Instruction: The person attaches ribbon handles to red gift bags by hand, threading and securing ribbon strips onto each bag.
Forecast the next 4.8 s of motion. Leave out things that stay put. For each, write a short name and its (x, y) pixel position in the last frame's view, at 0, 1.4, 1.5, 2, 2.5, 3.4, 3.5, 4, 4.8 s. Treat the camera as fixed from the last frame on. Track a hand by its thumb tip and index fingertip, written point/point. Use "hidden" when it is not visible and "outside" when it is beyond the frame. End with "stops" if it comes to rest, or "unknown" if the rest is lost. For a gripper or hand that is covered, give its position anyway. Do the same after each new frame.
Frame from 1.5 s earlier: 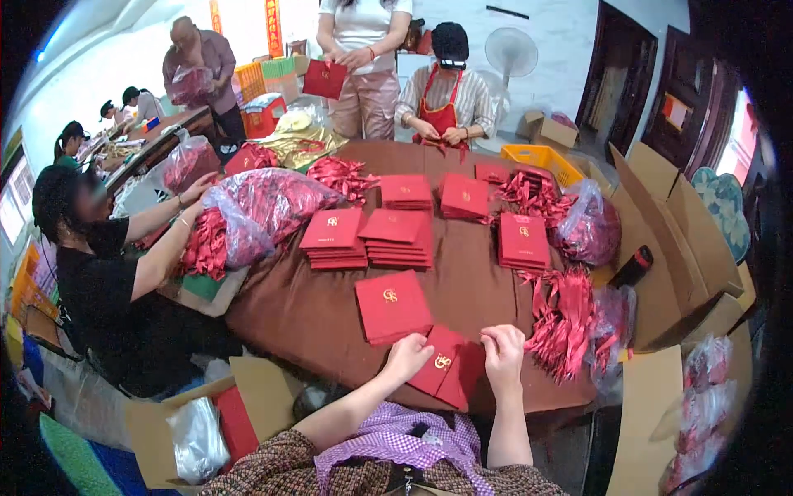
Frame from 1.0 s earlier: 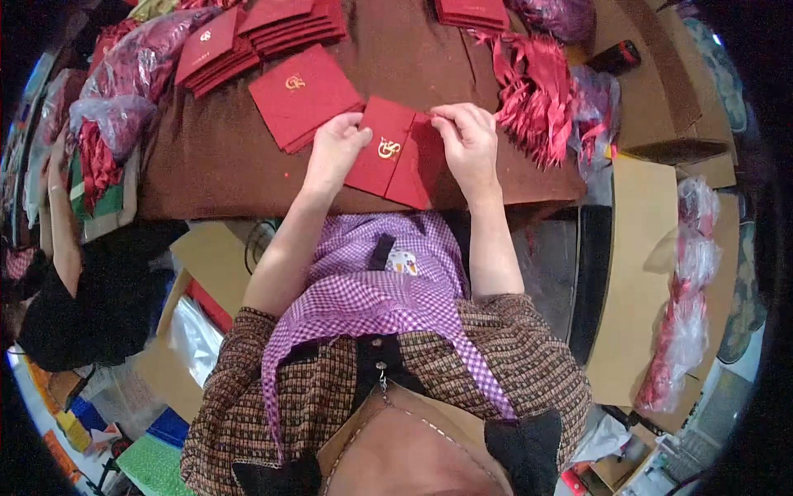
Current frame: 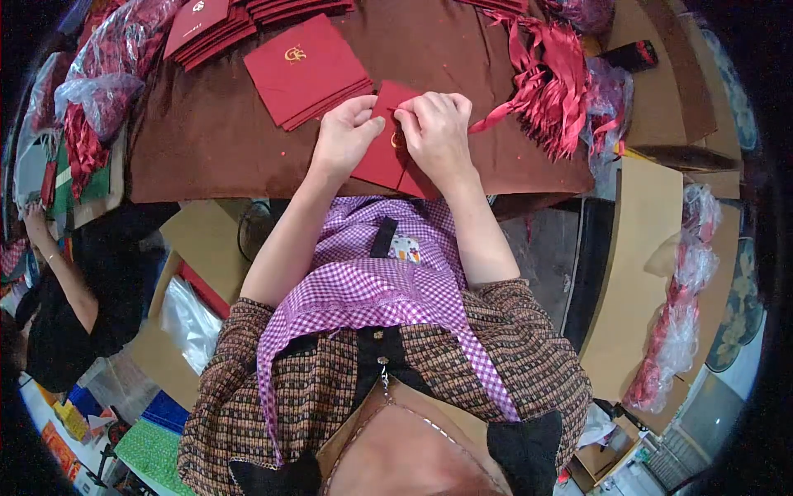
red gift bag with gold logo: (399, 144) (401, 156) (397, 156) (399, 155) (408, 145) (403, 159) (402, 160) (399, 151) (408, 149)
red satin ribbon: (478, 124) (473, 120) (467, 116) (467, 126) (415, 110) (408, 135) (410, 133) (406, 119) (407, 119)
left hand: (381, 121)/(382, 100) (379, 125)/(382, 104) (379, 123)/(383, 102) (380, 126)/(381, 105) (376, 121)/(378, 103) (372, 126)/(379, 119) (372, 127)/(377, 121) (321, 112)/(327, 110) (365, 140)/(353, 135)
right hand: (401, 113)/(407, 113) (398, 112)/(405, 113) (395, 112)/(402, 113) (390, 114)/(399, 115) (418, 92)/(417, 84) (394, 105)/(393, 101) (394, 106)/(396, 104) (407, 95)/(408, 94) (406, 92)/(407, 88)

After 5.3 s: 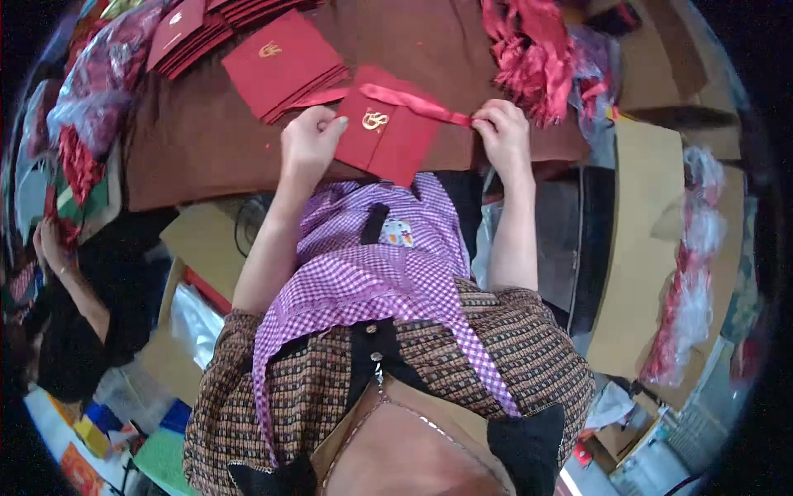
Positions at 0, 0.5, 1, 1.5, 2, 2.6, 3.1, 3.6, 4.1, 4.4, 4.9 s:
red gift bag with gold logo: (388, 126) (389, 123) (392, 117) (392, 104) (390, 103) (390, 100) (386, 97) (388, 91) (384, 93) (382, 90) (384, 132)
red satin ribbon: (403, 100) (403, 80) (401, 93) (383, 80) (384, 79) (382, 77) (379, 75) (382, 74) (380, 74) (377, 71) (380, 134)
left hand: (342, 122)/(330, 121) (335, 125)/(339, 114) (339, 126)/(344, 112) (344, 125)/(348, 110) (343, 125)/(347, 111) (345, 126)/(347, 111) (345, 126)/(340, 108) (344, 125)/(341, 108) (345, 124)/(343, 106) (340, 123)/(335, 105) (339, 126)/(345, 113)
right hand: (481, 119)/(483, 116) (508, 113)/(487, 87) (471, 108)/(462, 97) (371, 125)/(369, 118) (366, 126)/(373, 123) (368, 124)/(379, 126) (364, 126)/(371, 128) (359, 127)/(370, 125) (361, 125)/(370, 125) (359, 123)/(365, 113) (369, 113)/(365, 109)

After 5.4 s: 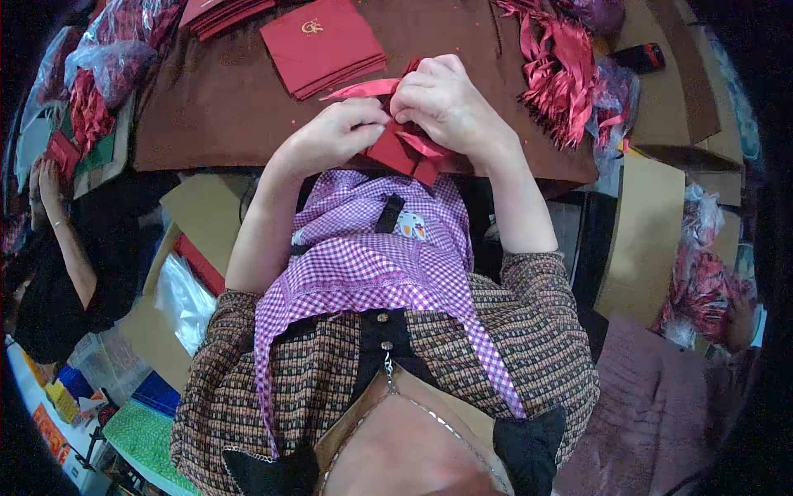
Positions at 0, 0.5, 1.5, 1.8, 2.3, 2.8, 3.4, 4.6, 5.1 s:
red gift bag with gold logo: (411, 136) (405, 140) (413, 148) (406, 151) (406, 143) (421, 137) (398, 119) (396, 131) (391, 136)
red satin ribbon: (415, 141) (401, 142) (416, 112) (410, 113) (406, 56) (397, 48) (346, 70) (328, 89) (330, 89)
red satin ribbon: hidden hidden hidden hidden hidden hidden (529, 71) (480, 65) (476, 99)
left hand: (381, 129)/(386, 123) (366, 114)/(373, 117) (381, 130)/(398, 123) (378, 131)/(393, 121) (374, 123)/(397, 93) (373, 110)/(369, 91) (359, 102)/(355, 97) (362, 110)/(361, 102) (371, 111)/(370, 98)
right hand: (405, 117)/(404, 112) (411, 121)/(409, 120) (432, 76)/(433, 85) (446, 63)/(452, 66) (403, 68)/(407, 82) (411, 56)/(390, 59) (521, 75)/(528, 72) (468, 108)/(469, 99) (404, 103)/(403, 97)

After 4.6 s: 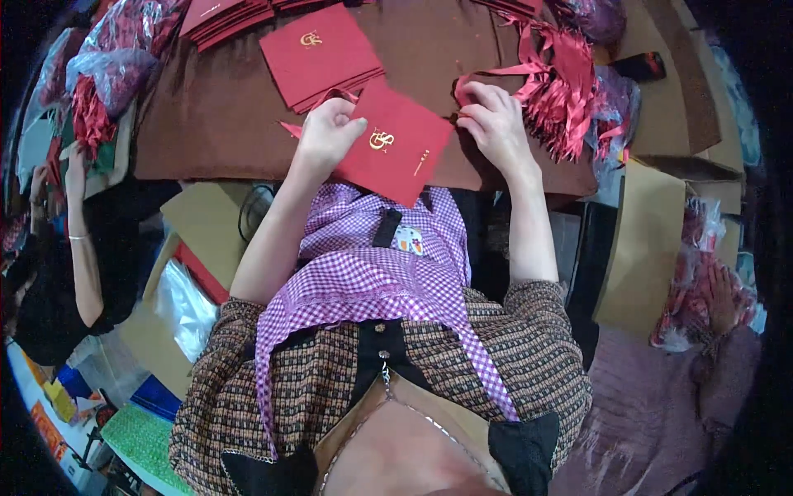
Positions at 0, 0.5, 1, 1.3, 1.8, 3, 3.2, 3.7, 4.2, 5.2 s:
red satin ribbon: (325, 102) (326, 102) (325, 105) (325, 105) (321, 108) (324, 111) (330, 106) (338, 119) (335, 108) (335, 96)
red satin ribbon: (477, 77) (472, 112) (475, 116) (475, 117) (473, 120) (408, 128) (403, 132) (400, 113) (419, 117) (422, 106)
left hand: (358, 123)/(358, 115) (368, 125)/(367, 111) (370, 124)/(370, 104) (372, 126)/(368, 100) (368, 126)/(369, 103) (368, 123)/(377, 111) (360, 122)/(365, 116) (311, 103)/(317, 102) (366, 139)/(353, 131) (360, 136)/(353, 133)
right hand: (465, 121)/(466, 112) (400, 117)/(399, 111) (386, 116)/(393, 118) (384, 115)/(393, 118) (380, 116)/(388, 120) (389, 104)/(391, 96) (391, 106)/(390, 102) (411, 100)/(408, 97) (474, 96)/(471, 86) (485, 136)/(480, 112)

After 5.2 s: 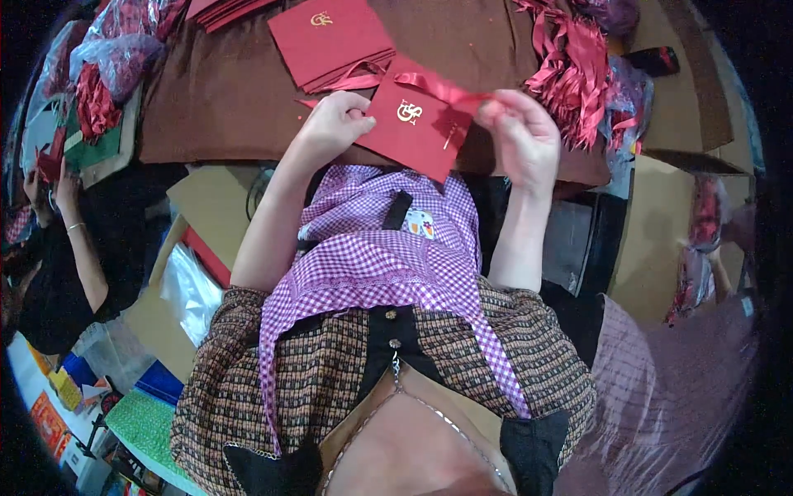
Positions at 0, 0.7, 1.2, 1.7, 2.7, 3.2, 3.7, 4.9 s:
red gift bag with gold logo: (418, 118) (412, 107) (425, 93) (429, 91) stops
red satin ribbon: (436, 87) (421, 82) (428, 67) (431, 64) (430, 63) (428, 63) (429, 62) (436, 62)
left hand: (372, 117)/(365, 114) (366, 126)/(373, 106) (378, 115)/(379, 96) stops
right hand: (500, 118)/(495, 94) (401, 124)/(401, 118) (403, 117)/(404, 110) (413, 117)/(415, 111) (405, 116)/(406, 110) (400, 116)/(401, 111) (402, 111)/(405, 107) (407, 113)/(412, 99)

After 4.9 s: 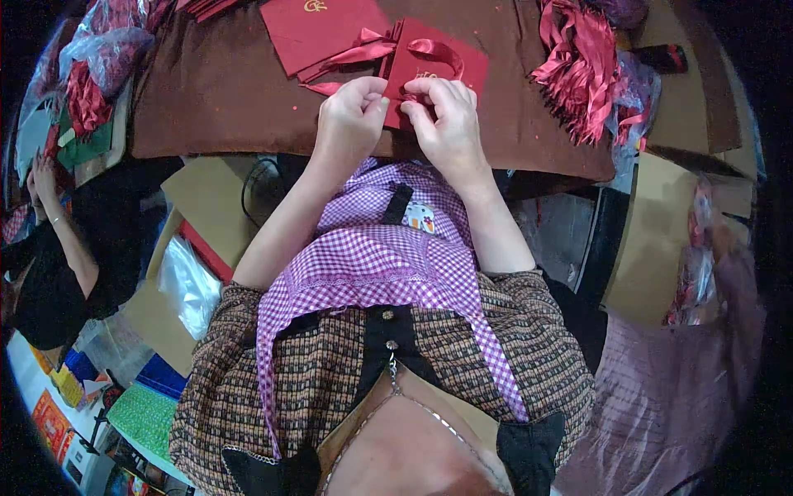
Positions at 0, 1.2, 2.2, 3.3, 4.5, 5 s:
red gift bag with gold logo: (434, 77) (434, 76) (426, 153) (411, 137) (475, 59) (486, 39)
red satin ribbon: (344, 57) (346, 60) (398, 72) (408, 69) (432, 26) (441, 9)
red satin ribbon: (439, 51) (429, 50) (430, 153) (418, 105) outside outside
left hand: (384, 100)/(380, 85) (387, 101)/(389, 88) (380, 127)/(380, 122) (379, 113)/(394, 106) (341, 58)/(356, 50) (351, 73)/(356, 62)
right hand: (408, 105)/(413, 90) (409, 101)/(413, 98) (417, 128)/(420, 127) (428, 85)/(431, 78) (516, 88)/(497, 71) (524, 62)/(514, 42)

